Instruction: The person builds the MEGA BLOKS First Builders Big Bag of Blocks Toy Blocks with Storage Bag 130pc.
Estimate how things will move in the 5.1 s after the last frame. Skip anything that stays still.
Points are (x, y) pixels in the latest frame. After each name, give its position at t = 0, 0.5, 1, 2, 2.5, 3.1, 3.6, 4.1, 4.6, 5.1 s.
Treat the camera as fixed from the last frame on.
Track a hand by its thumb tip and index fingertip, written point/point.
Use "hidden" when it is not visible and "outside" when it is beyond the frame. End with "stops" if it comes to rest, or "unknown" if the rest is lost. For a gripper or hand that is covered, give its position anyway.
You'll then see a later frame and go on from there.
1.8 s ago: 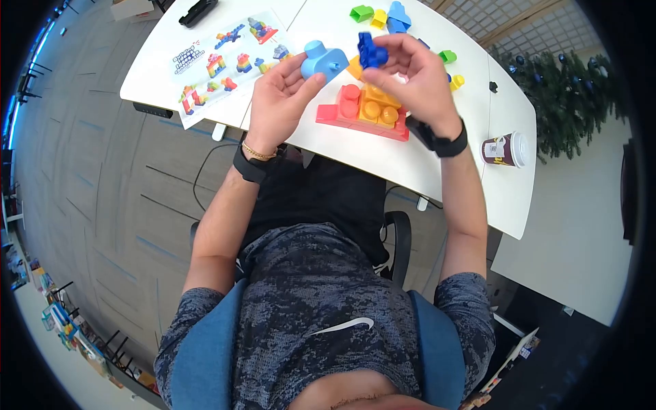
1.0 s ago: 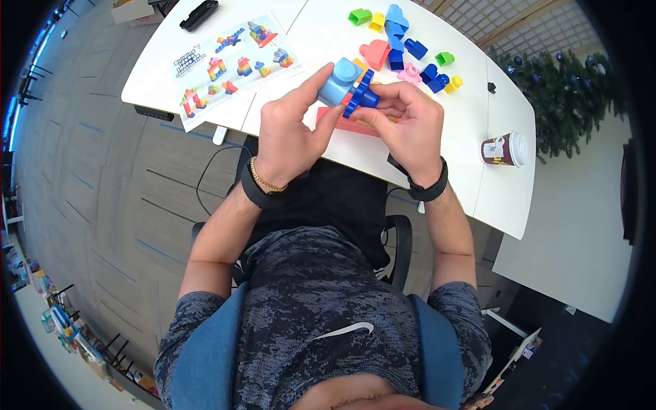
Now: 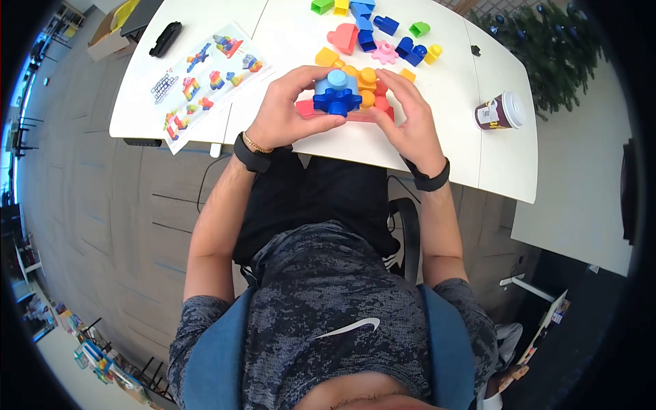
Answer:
coral curved block with axle: (343, 38) (343, 38) (343, 38) (343, 38) (343, 38) (343, 38) (344, 33) (422, 117) (345, 166) (318, 149)
left hand: (338, 117)/(335, 68) (335, 117)/(336, 71) (337, 116)/(335, 72) (335, 116)/(341, 67) (336, 120)/(341, 69) (317, 154)/(288, 93) (314, 152)/(286, 96) (353, 168)/(348, 139) (343, 184)/(345, 146) (310, 159)/(311, 130)
right hand: (373, 106)/(379, 69) (373, 104)/(379, 69) (372, 104)/(379, 69) (372, 103)/(379, 69) (371, 103)/(378, 69) (390, 48)/(395, 34) (338, 43)/(333, 18) (448, 98)/(402, 91) (418, 50)/(415, 44) (390, 40)/(388, 36)

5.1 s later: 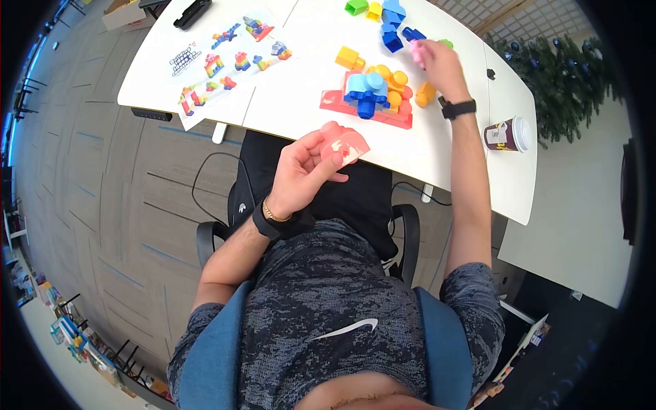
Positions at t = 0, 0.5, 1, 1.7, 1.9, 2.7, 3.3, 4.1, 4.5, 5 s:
coral curved block with axle: (345, 145) (356, 140) (368, 142) (371, 148) (367, 147) (377, 158) (394, 167) (405, 90) (404, 90) (405, 102)
pink gear: (417, 53) (466, 93) (386, 161) (389, 160) (386, 159) (388, 166) (393, 183) (404, 107) (402, 108) (404, 121)
left hand: (338, 152)/(339, 125) (351, 151)/(349, 120) (366, 161)/(362, 122) (361, 167)/(361, 125) (359, 167)/(357, 125) (362, 183)/(365, 136) (397, 195)/(399, 149) (375, 123)/(376, 55) (372, 124)/(368, 51) (361, 130)/(352, 67)
right hand: (418, 52)/(416, 48) (473, 94)/(459, 77) (384, 172)/(399, 154) (388, 173)/(402, 155) (383, 172)/(395, 155) (385, 177)/(396, 162) (387, 203)/(410, 137) (400, 120)/(411, 77) (398, 124)/(412, 77) (398, 129)/(415, 90)

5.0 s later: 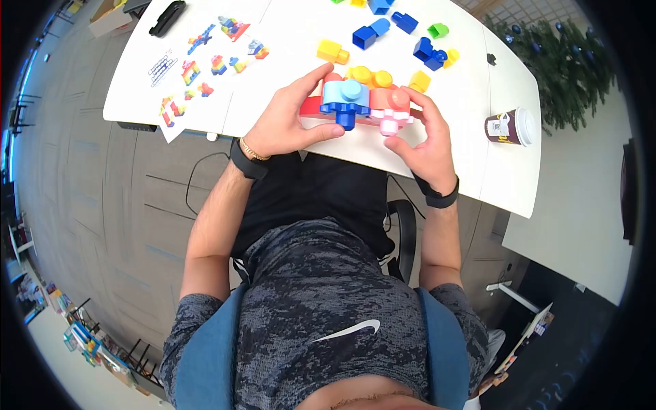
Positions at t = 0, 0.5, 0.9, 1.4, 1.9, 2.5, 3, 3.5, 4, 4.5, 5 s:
orange single block: (332, 52) (335, 55) (318, 41) (271, 60) (316, 61) (338, 80) stops
orange single block: (419, 82) (417, 83) (416, 78) (446, 86) (431, 81) (404, 88) (395, 90) (399, 86) stops
yellow single block: (359, 2) (359, 2) (359, 2) (359, 2) (359, 2) (359, 2) (359, 2) (359, 2) (359, 2) (353, 6) (348, 11)
yellow single block: (451, 57) (451, 57) (451, 57) (451, 57) (451, 57) (451, 57) (451, 57) (451, 57) (451, 57) (448, 65) (444, 96)
left hand: (342, 134)/(329, 63) (322, 50)/(338, 35) (316, 47)/(319, 29) (260, 60)/(267, 35) (316, 71)/(315, 44) (329, 90)/(348, 61) (326, 84)/(338, 61) (323, 76)/(344, 66) outside outside (349, 14)/(351, 10)
right hand: (383, 131)/(402, 86) (412, 75)/(426, 67) (417, 75)/(416, 56) (457, 84)/(440, 64) (418, 72)/(413, 75) (387, 82)/(395, 90) (402, 78)/(389, 85) (400, 77)/(379, 70) (454, 51)/(465, 39) (442, 69)/(449, 49) (446, 100)/(449, 85)

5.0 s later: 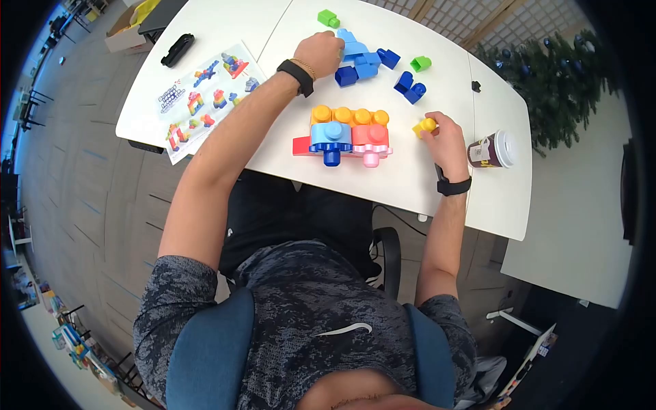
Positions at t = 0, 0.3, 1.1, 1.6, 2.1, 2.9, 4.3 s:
yellow single block: (335, 50) (332, 54) (307, 77) (320, 104) (324, 108) stops
yellow single block: (424, 127) (419, 134) (405, 135) (382, 111) (384, 114) stops
dark blue single block: (404, 82) (404, 82) (404, 82) (404, 82) (404, 82) (404, 82) (334, 183)
dark blue single block: (415, 93) (415, 93) (415, 93) (415, 93) (415, 93) (415, 93) (361, 198)
left hand: (336, 54)/(338, 50) (330, 66)/(333, 54) (306, 79)/(301, 69) (318, 117)/(318, 86) (321, 120)/(325, 92) (315, 139)/(304, 92) (324, 199)/(338, 163)
right hand: (426, 131)/(429, 115) (417, 137)/(421, 121) (403, 137)/(408, 117) (383, 119)/(381, 85) (385, 122)/(377, 97) (412, 75)/(422, 59) (346, 224)/(333, 171)

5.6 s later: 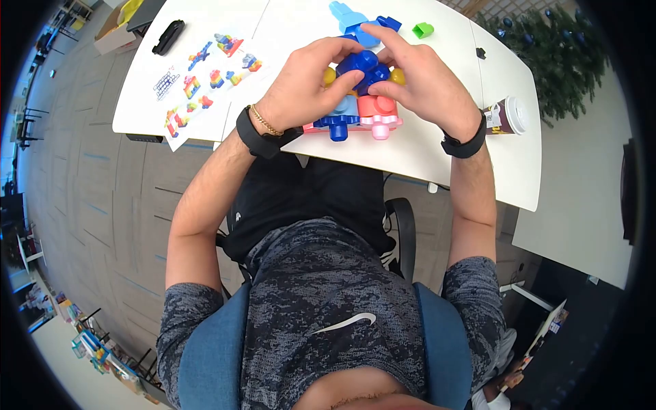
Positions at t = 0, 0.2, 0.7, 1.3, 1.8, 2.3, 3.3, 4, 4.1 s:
dark blue single block: (357, 67) (355, 74) (352, 74) (351, 80) stops
dark blue single block: (390, 24) (390, 24) (390, 24) (390, 24) (390, 24) (390, 24) (387, 40) stops
medium blue single block: (367, 40) (367, 40) (367, 40) (367, 40) (367, 40) (367, 40) (343, 43) (316, 38) (315, 37)
left hand: (357, 75)/(360, 44) (351, 78)/(366, 47) (354, 79)/(359, 58) (354, 85)/(358, 67) (308, 24)/(307, 18) (345, 33)/(343, 15) (333, 46)/(320, 44) (315, 44)/(300, 47) (315, 44)/(299, 46)
right hand: (375, 84)/(365, 25) (375, 83)/(366, 28) (372, 85)/(360, 42) (372, 88)/(373, 67) (431, 32)/(427, 26) (399, 32)/(402, 17) (384, 43)/(386, 33) (383, 48)/(386, 38) (382, 48)/(385, 38)

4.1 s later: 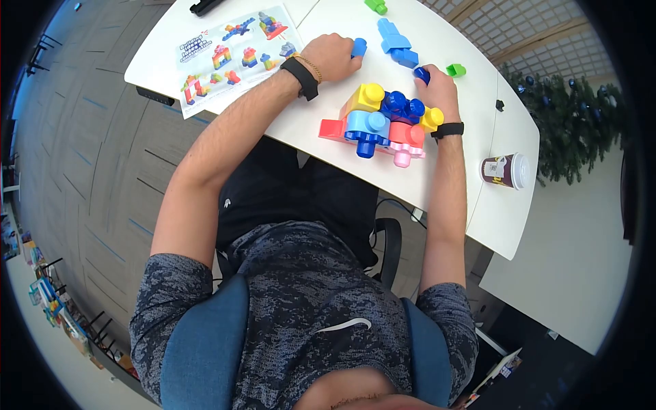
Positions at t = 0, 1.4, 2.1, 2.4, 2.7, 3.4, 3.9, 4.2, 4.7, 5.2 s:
dark blue single block: hidden (400, 84) (406, 98) stops
dark blue single block: (421, 75) (429, 98) (427, 104) stops
green single block: (376, 5) (376, 5) (376, 5) (376, 5) (376, 5) (374, 26) (383, 90) stops
green single block: (456, 71) (456, 71) (456, 71) (456, 71) (456, 71) (455, 86) (445, 118) stops
medium blue single block: (359, 47) (362, 37) (362, 37) (362, 37) (362, 37) (362, 37) (362, 37) (362, 37) (363, 40) (345, 39)
medium blue single block: (405, 57) (405, 57) (405, 57) (405, 57) (405, 57) (405, 57) (405, 57) (405, 57) (404, 56) (420, 65)
left hand: (359, 55)/(341, 51) (402, 97)/(403, 68) (393, 120)/(408, 80) outside (378, 1)/outside (368, 31)/(369, 14) (376, 102)/(380, 70) (363, 70)/(377, 35) (366, 36)/(365, 23) (350, 43)/(351, 32)
right hand: (417, 77)/(422, 69) (417, 106)/(430, 75) (412, 121)/(429, 79) (461, 59)/(469, 49) (447, 54)/(466, 53) (446, 90)/(454, 72) (429, 128)/(435, 105) (452, 123)/(459, 73) (404, 58)/(409, 45) (420, 64)/(424, 58)

